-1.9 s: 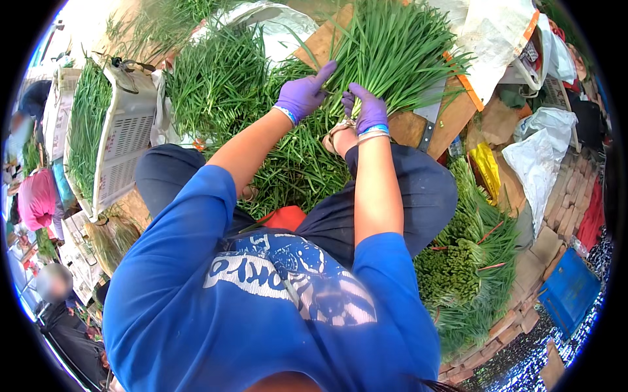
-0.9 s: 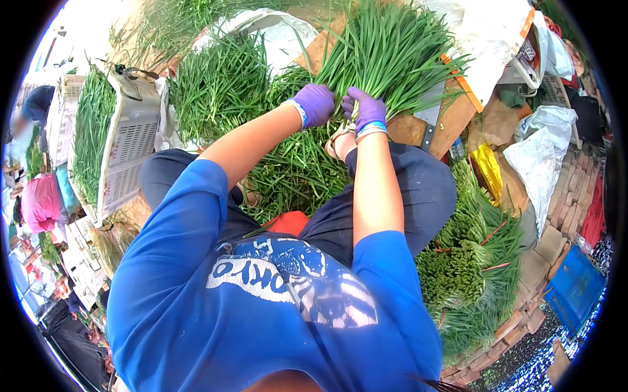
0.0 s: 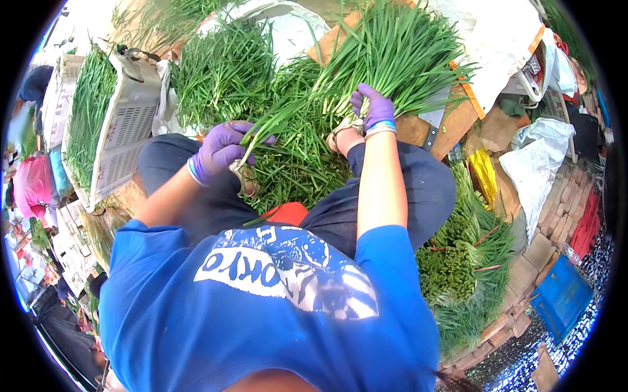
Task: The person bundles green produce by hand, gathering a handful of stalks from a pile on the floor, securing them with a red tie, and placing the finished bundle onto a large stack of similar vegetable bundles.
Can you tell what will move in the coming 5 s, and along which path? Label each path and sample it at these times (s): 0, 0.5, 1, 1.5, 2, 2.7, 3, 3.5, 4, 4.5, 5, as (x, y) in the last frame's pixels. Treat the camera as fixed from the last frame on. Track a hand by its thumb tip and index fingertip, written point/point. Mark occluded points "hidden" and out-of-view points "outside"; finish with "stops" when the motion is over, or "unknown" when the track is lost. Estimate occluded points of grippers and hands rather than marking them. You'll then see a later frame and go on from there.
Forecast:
large bunch of trimmed chives: (392, 61) (360, 114) (457, 131) (401, 63) (398, 66) (398, 67) (397, 63) (395, 59) (395, 61) (399, 65) (406, 56)
left hand: (247, 156)/(257, 161) (317, 187)/(315, 179) (290, 222)/(303, 208) (340, 96)/(343, 91) (342, 126)/(331, 121) (346, 97)/(339, 103) (333, 110)/(328, 116) (340, 102)/(332, 96) (339, 87)/(338, 91) (334, 74)/(303, 50) (393, 67)/(352, 46)
right hand: (362, 86)/(362, 90) (321, 174)/(318, 160) (403, 161)/(403, 143) (377, 102)/(376, 102) (374, 104)/(381, 102) (373, 103)/(377, 102) (373, 103)/(379, 102) (371, 100)/(381, 97) (370, 99)/(380, 95) (372, 107)/(382, 104) (407, 86)/(409, 92)

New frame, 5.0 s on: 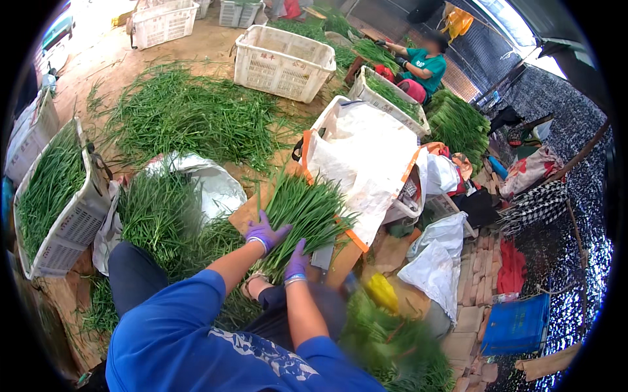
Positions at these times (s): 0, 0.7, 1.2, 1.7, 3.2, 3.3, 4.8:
large bunch of trimmed chives: (302, 216) (315, 227) (285, 229) stops
left hand: (290, 228)/(260, 212) (314, 248)/(291, 222) (110, 181)/(108, 171) (143, 245)/(125, 229) (108, 284)/(121, 290) (103, 286)/(118, 290) (122, 300)/(129, 300)
right hand: (302, 240)/(306, 245) (326, 253)/(329, 259) (233, 196)/(245, 177) (249, 213)/(253, 212) (254, 212)/(257, 213) stops

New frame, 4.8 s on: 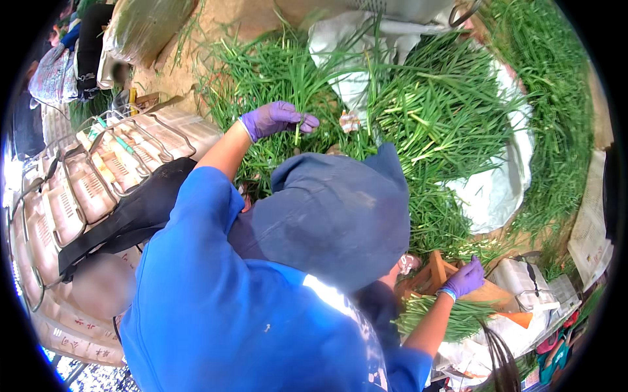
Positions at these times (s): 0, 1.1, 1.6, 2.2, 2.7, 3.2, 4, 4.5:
handful of long chive stalks: hidden (444, 113) (447, 103) (549, 150) (469, 311) (461, 285) (463, 292) (425, 381)
left hand: (301, 116)/(310, 124) (425, 141)/(451, 101) (417, 93)/(418, 82) (522, 146)/(522, 126) (408, 298)/(436, 279) (399, 291)/(411, 268) (375, 305)/(395, 314) (401, 333)/(446, 298)
right hand: (475, 258)/(477, 255) (472, 372)/(484, 354) (475, 368)/(486, 354) (494, 339)/(491, 338) (445, 314)/(448, 283) (462, 276)/(469, 257) (488, 304)/(503, 287) (433, 384)/(439, 388)

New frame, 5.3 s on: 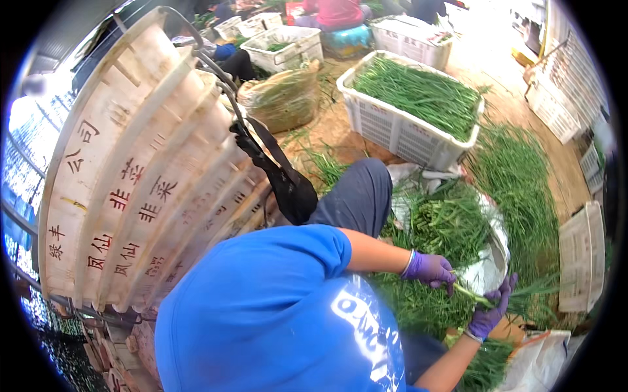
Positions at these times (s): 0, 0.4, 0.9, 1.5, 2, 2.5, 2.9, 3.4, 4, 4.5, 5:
handful of long chive stalks: (496, 299) (465, 286) (465, 287) (469, 288) (470, 315) (439, 311) (447, 260) (436, 235) (481, 346) outside outside
left hand: (455, 276)/(453, 287) (470, 265)/(469, 273) (469, 274)/(467, 274) (454, 264)/(458, 254) (460, 169)/(466, 170) (435, 294)/(449, 310) (476, 234)/(494, 231) (451, 201)/(465, 198) (441, 341)/(453, 344) outside outside
right hand: (507, 289)/(515, 276) (460, 280)/(455, 274) (454, 292)/(453, 288) (455, 290)/(460, 280) (462, 312)/(473, 301) (429, 305)/(429, 293) (419, 284)/(416, 271) (431, 299)/(421, 278) (443, 327)/(467, 326) outside outside/(489, 389)

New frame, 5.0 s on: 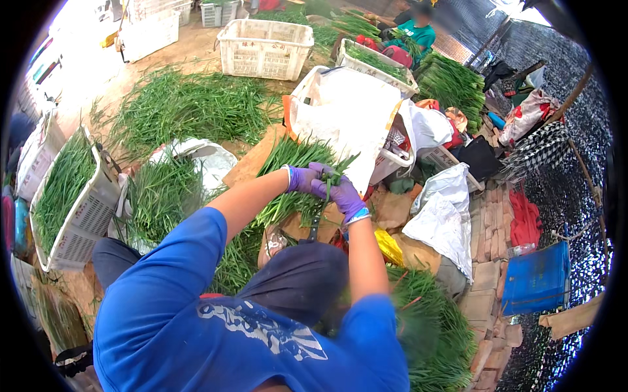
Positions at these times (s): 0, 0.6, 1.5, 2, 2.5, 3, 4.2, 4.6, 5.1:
handful of long chive stalks: (329, 178) (357, 144) (247, 64) (158, 134) (200, 155) (194, 161) (157, 193) (187, 182) (232, 162)
left hand: (328, 198)/(335, 191) (326, 194)/(350, 180) (218, 256)/(219, 232) (157, 205)/(175, 166) (182, 239)/(196, 235) (203, 247)/(212, 251) (129, 207)/(138, 198) (161, 216)/(168, 210) (159, 225)/(166, 218)
right hand: (317, 184)/(316, 168) (362, 53)/(349, 65) outside (146, 36)/(153, 50) (207, 60)/(203, 72) (173, 88)/(174, 102) (179, 94)/(176, 92) (211, 90)/(198, 90) (252, 73)/(240, 70)

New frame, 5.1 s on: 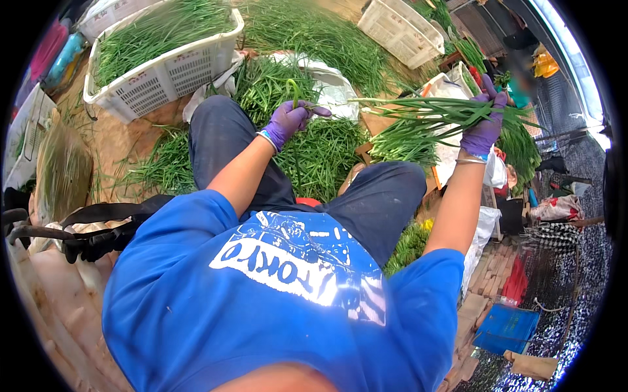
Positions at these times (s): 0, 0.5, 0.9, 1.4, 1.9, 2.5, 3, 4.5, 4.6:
handful of long chive stalks: (440, 114) (430, 127) (425, 127) (432, 127) (422, 126) (415, 129) (413, 133) (415, 87) (407, 82)
left hand: (307, 113)/(318, 111) (342, 97)/(353, 88) (315, 108)/(325, 111) (363, 143)/(355, 122) (341, 130)/(349, 125) (349, 143)/(354, 144) (343, 149)/(348, 159) (362, 146)/(374, 141) (360, 145)/(372, 140)
right hand: (502, 93)/(483, 76) (493, 96)/(467, 80) (499, 101)/(476, 83) (498, 102)/(476, 83) (492, 103)/(469, 84) (481, 99)/(458, 82) (475, 103)/(453, 88) (470, 74)/(461, 62) (467, 76)/(461, 65)

